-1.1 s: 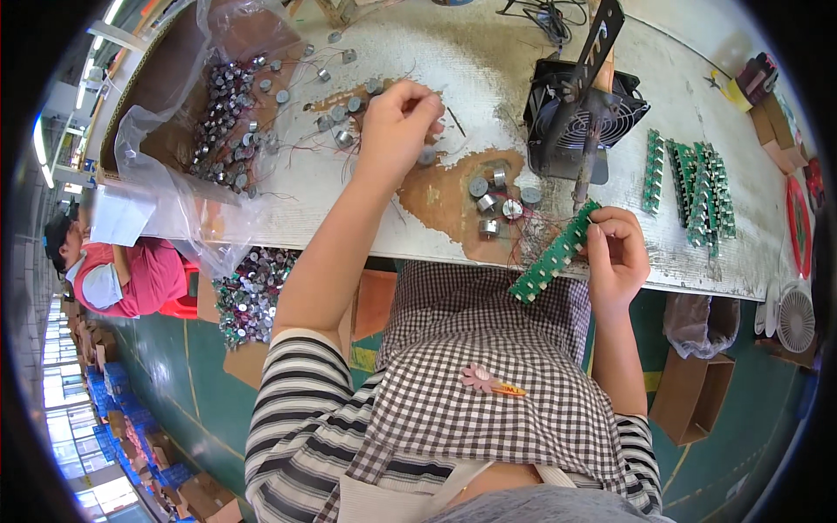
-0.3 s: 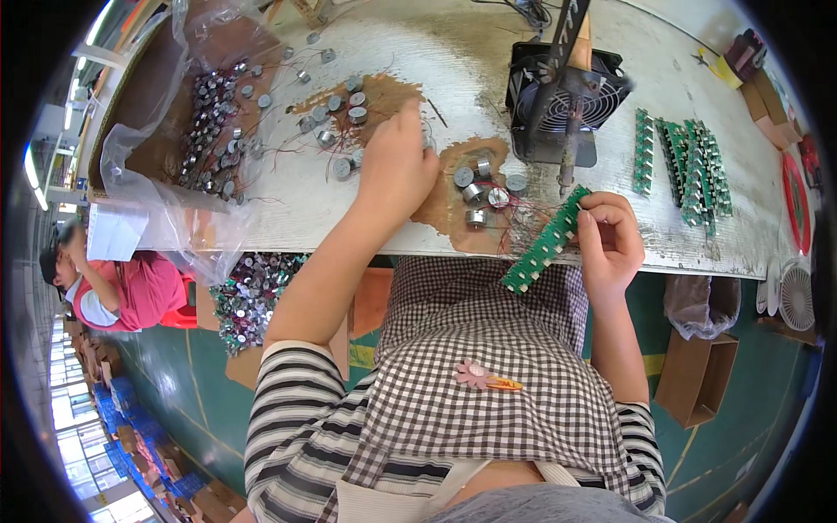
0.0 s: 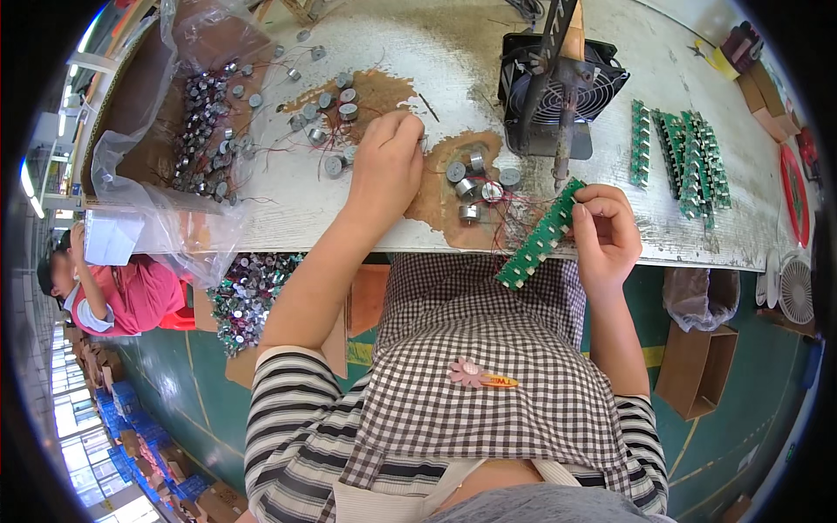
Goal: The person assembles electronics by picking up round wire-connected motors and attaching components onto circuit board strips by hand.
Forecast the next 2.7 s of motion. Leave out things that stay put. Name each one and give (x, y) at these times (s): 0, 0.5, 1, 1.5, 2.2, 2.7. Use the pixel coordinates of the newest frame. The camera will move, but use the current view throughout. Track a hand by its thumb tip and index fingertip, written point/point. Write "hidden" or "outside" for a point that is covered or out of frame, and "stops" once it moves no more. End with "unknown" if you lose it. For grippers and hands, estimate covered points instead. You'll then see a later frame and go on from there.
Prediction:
round silver motor with wires: (418, 134) (417, 135) (423, 140) (450, 251) hidden hidden
left hand: (415, 147)/(418, 101) (403, 141)/(404, 115) (419, 136)/(419, 127) (476, 195)/(482, 197) (536, 195)/(532, 197) (534, 197)/(532, 200)
right hand: (577, 209)/(583, 209) (578, 210)/(584, 210) (577, 209)/(583, 211) (562, 216)/(567, 215) stops

